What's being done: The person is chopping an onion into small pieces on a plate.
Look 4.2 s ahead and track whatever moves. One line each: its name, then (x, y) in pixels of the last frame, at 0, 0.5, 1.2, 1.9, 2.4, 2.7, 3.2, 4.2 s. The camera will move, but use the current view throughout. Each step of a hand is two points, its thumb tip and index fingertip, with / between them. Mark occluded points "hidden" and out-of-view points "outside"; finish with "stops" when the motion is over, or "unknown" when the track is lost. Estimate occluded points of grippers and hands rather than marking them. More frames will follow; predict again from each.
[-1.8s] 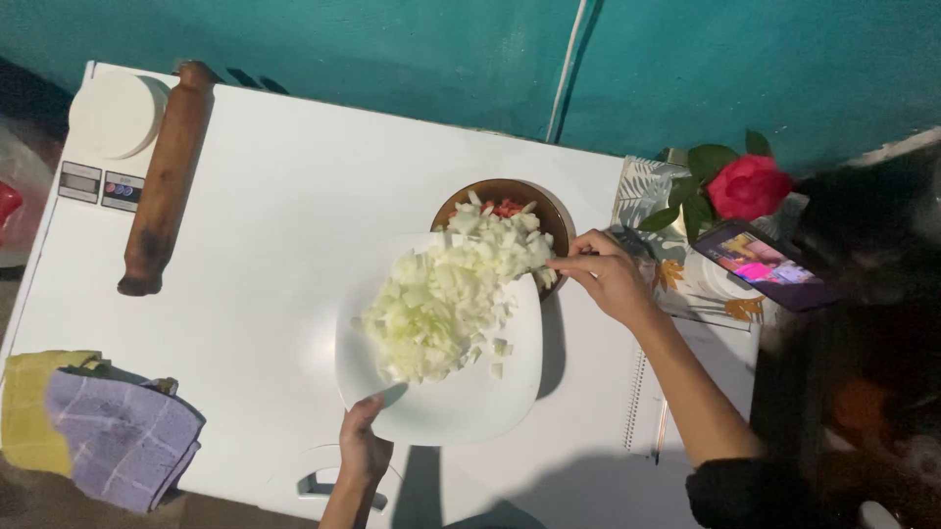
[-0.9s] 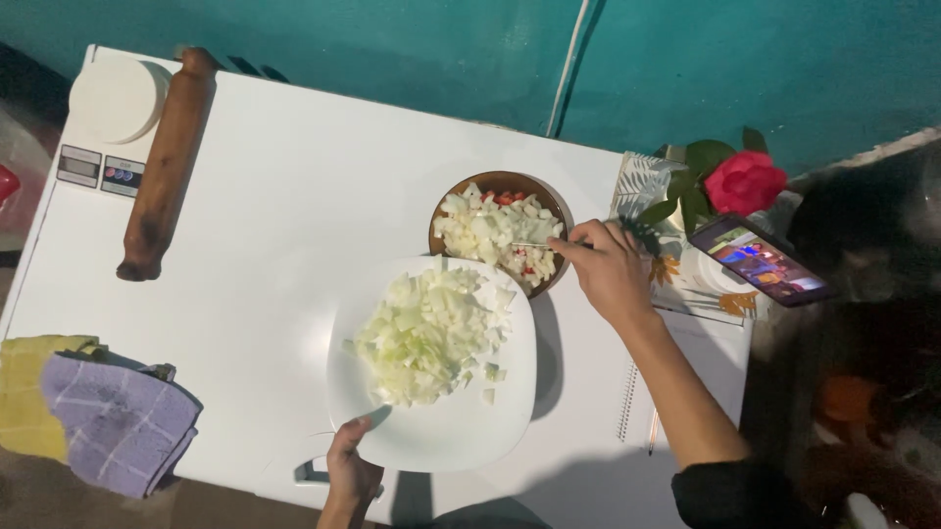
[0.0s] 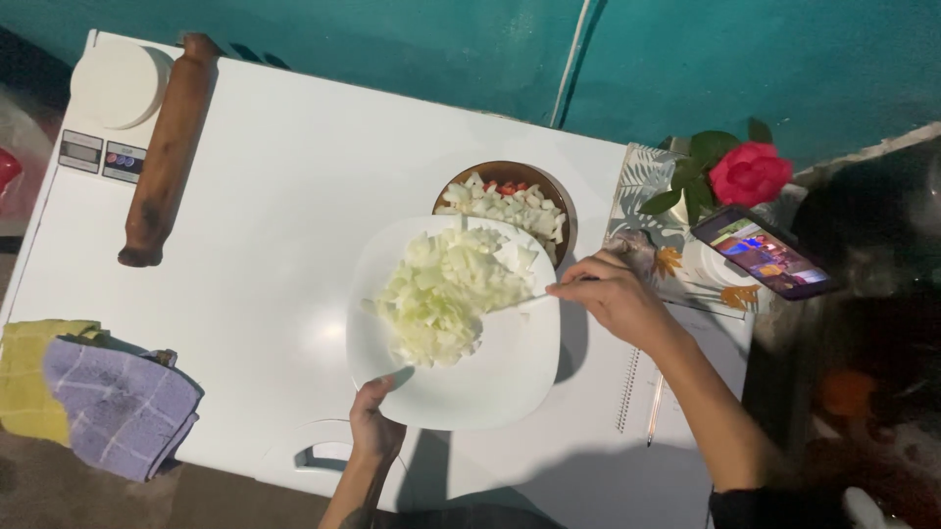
white square plate: (453, 323) (453, 333) (460, 353) (479, 334) (474, 350) (473, 354) (477, 348) (488, 357)
blue-handled knife: (534, 297) (534, 246) (537, 242) (536, 268) (532, 235) (548, 244) (525, 254) (566, 302)
pile of chopped greenish onion: (445, 294) (436, 308) (443, 323) (463, 307) (457, 322) (458, 324) (462, 319) (469, 326)
left hand: (383, 383)/(403, 368) (386, 394)/(393, 371) (390, 404)/(411, 392) (410, 386)/(428, 373) (402, 399)/(422, 389) (403, 402)/(421, 391) (406, 394)/(423, 382) (424, 411)/(429, 385)
right hand: (577, 297)/(550, 290) (560, 253)/(548, 241) (567, 256)/(557, 244) (571, 272)/(555, 265) (560, 243)/(551, 230) (572, 258)/(560, 242) (557, 267)/(545, 252) (600, 324)/(594, 303)

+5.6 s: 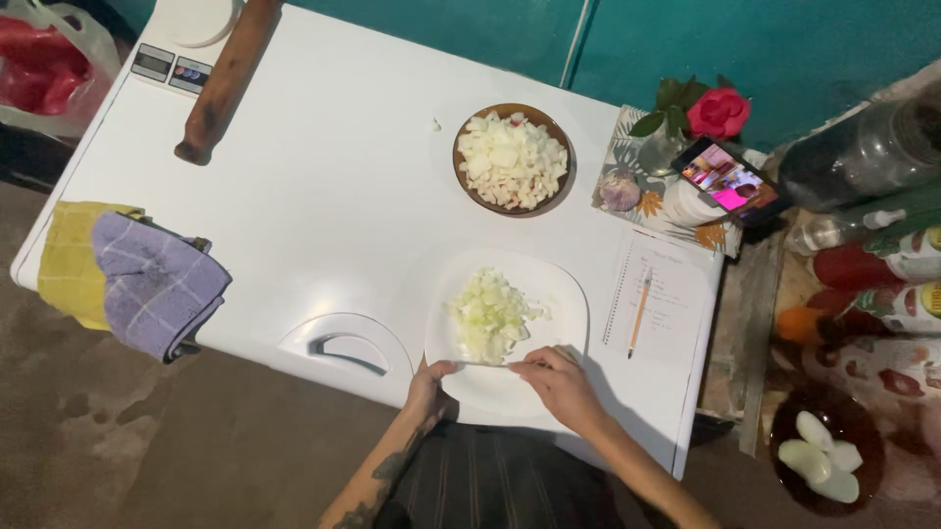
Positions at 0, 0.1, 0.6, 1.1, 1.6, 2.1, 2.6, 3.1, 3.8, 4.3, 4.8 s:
blue-handled knife: (500, 366) (501, 355) (500, 357) (495, 354) (496, 352) (496, 344) (491, 354) (529, 320) (576, 309) (590, 312) (597, 319)
pile of chopped greenish onion: (491, 313) (490, 313) (503, 295) (503, 295) (503, 295) (503, 295) (503, 295) (505, 283) stops
small diced onion bit: (434, 125) (434, 125) (434, 125) (434, 125) (442, 111) (450, 98) (492, 103) hidden hidden hidden hidden
left hand: (453, 365)/(446, 339) (457, 368)/(450, 341) (447, 367)/(420, 362) (414, 320)/(412, 310) (426, 131)/(436, 113) (448, 116)/(447, 110) (482, 111)/(494, 103) (451, 277)/(461, 268) (459, 308)/(459, 295) (493, 333)/(505, 310) (520, 313)/(533, 275)
right hand: (525, 375)/(513, 365) (522, 371)/(509, 358) (527, 365)/(511, 353) (525, 371)/(503, 357) (511, 369)/(504, 353) (506, 366)/(506, 353) (506, 370)/(505, 354) (544, 334)/(535, 322) (613, 309)/(596, 314) (620, 330)/(605, 319) (612, 345)/(603, 334)

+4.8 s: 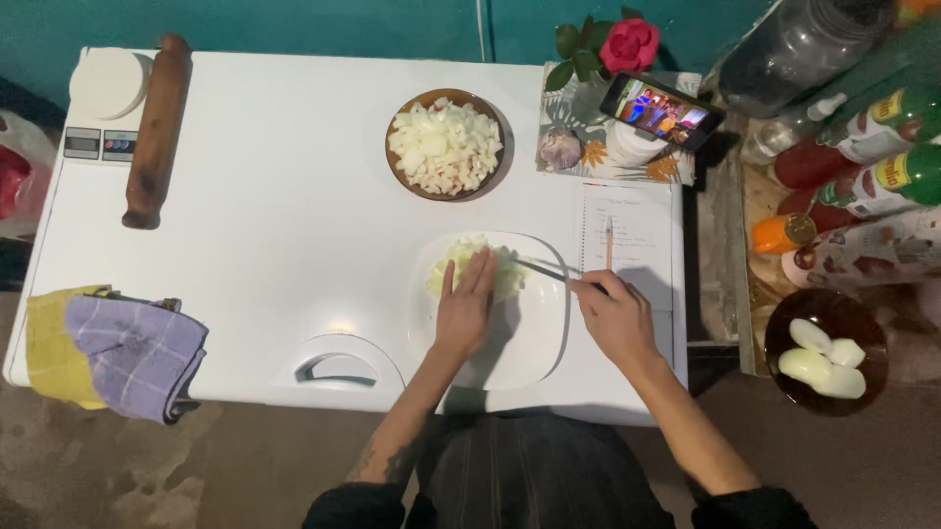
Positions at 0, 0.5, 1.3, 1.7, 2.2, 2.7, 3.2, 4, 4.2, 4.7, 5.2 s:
blue-handled knife: (559, 276) (520, 288) (556, 304) (664, 375) (808, 345) (789, 305) (792, 342) (485, 294) (537, 309) (520, 340) (513, 341)
peeled onion half: (809, 335) (809, 335) (809, 335) (809, 335) (809, 335) (787, 323) (764, 345) (485, 331) stops
left hand: (489, 291)/(491, 251) (432, 276)/(472, 261) (469, 296)/(466, 262) (487, 310)/(483, 282) (526, 362)/(511, 338) (518, 386)/(505, 363) (492, 377)/(481, 353) (472, 349)/(482, 318) (491, 348)/(497, 319) (497, 349)/(479, 320) (489, 350)/(477, 324)
right hand: (581, 298)/(569, 289) (535, 315)/(521, 297) (567, 337)/(566, 314) (656, 388)/(670, 381) (800, 364)/(816, 352) (777, 336)/(795, 323) (751, 358)/(769, 347) (494, 317)/(494, 292) (543, 332)/(539, 304) (530, 370)/(515, 341) (525, 369)/(508, 339)

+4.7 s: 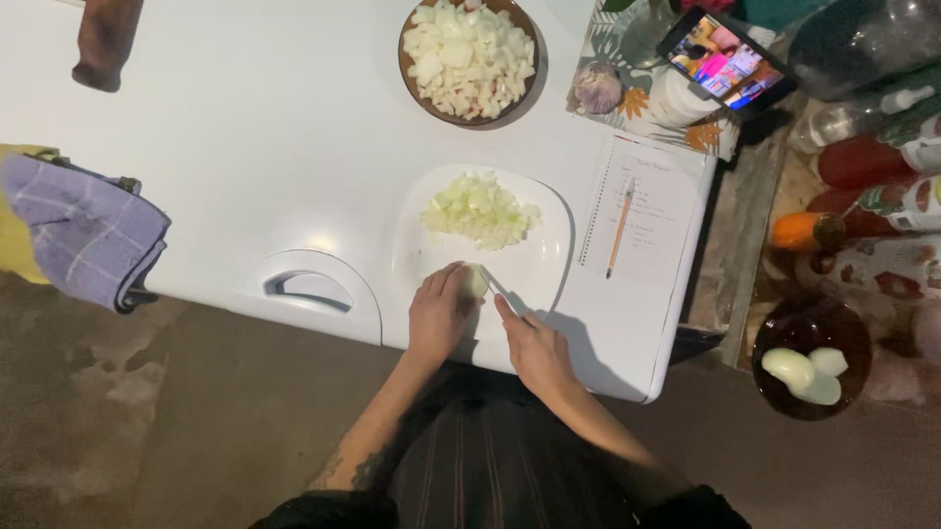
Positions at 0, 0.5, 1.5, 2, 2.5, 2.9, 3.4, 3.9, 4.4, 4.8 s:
blue-handled knife: (503, 295) (496, 295) (490, 298) (491, 300) (486, 297) (473, 290) (470, 292) (483, 299) (480, 297) (509, 278)
left hand: (478, 300)/(464, 267) (469, 300)/(461, 270) (460, 298)/(455, 274) (462, 300)/(457, 279) (457, 297)/(452, 279) (457, 295)/(455, 284) (457, 296)/(455, 284) (456, 294)/(455, 283) (458, 294)/(460, 289) (446, 288)/(455, 263)
right hand: (507, 328)/(498, 296) (502, 325)/(491, 292) (500, 333)/(485, 294) (496, 332)/(485, 298) (495, 332)/(482, 296) (495, 328)/(475, 287) (495, 333)/(474, 295) (503, 342)/(484, 303) (498, 337)/(475, 294) (518, 320)/(516, 285)

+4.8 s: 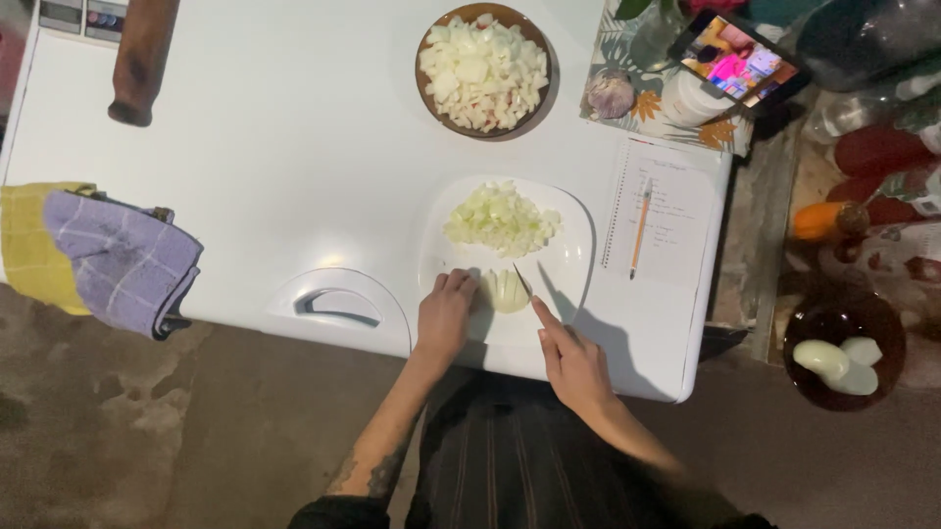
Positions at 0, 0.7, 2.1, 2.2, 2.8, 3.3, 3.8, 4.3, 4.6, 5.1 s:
blue-handled knife: (529, 292) (541, 306) (516, 328) (518, 325) (529, 315) (523, 319) (523, 314) (532, 310) (547, 283) (659, 208)
thin onion skin scrap: hidden hidden hidden hidden hidden hidden hidden (487, 292) (471, 268) (620, 231)
left hand: (467, 304)/(474, 279) (475, 296)/(491, 286) (480, 304)/(475, 300) (480, 303)/(478, 298) (475, 295)/(485, 284) (466, 297)/(483, 286) (477, 300)/(480, 285) (465, 300)/(473, 292) (459, 270)/(458, 264) (491, 285)/(491, 262)
right hand: (541, 334)/(537, 299) (541, 333)/(551, 296) (534, 376)/(522, 331) (539, 375)/(524, 328) (541, 348)/(526, 317) (541, 352)/(526, 322) (538, 340)/(524, 313) (544, 336)/(531, 311) (530, 315)/(547, 288) (642, 238)/(642, 229)

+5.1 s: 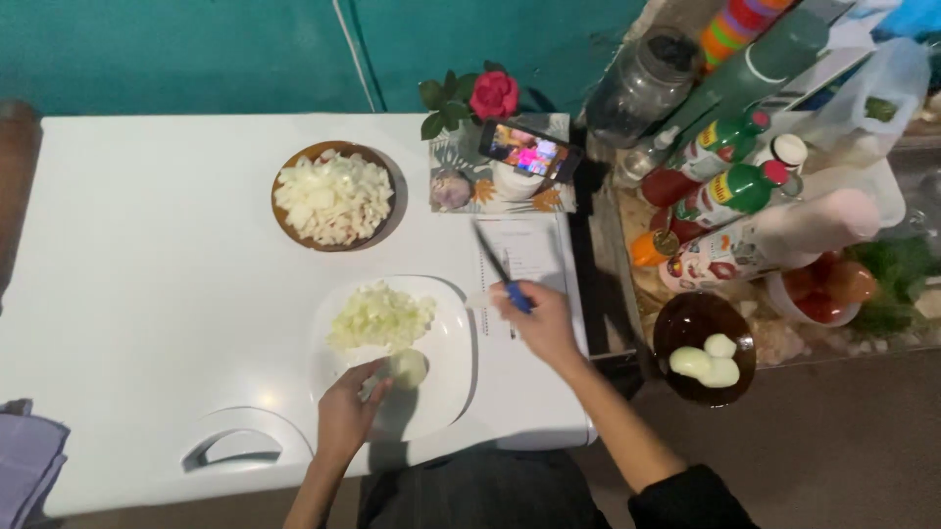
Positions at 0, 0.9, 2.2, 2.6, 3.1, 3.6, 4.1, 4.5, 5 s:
blue-handled knife: (501, 272) outside (398, 389) (410, 390) (408, 389) (402, 402) (399, 397) (396, 400) (389, 401)
left hand: (387, 382)/(383, 360) (336, 417)/(328, 401) (368, 394)/(371, 386) (368, 387)/(373, 385) (373, 389)/(375, 386) (372, 389)/(371, 385) (370, 388)/(355, 377) (369, 389)/(355, 383) (362, 394)/(350, 389)
right hand: (496, 300)/(495, 292) (880, 101)/(890, 85) (426, 406)/(394, 390) (445, 407)/(405, 390) (439, 437)/(419, 398) (430, 443)/(405, 401) (430, 432)/(403, 396) stops

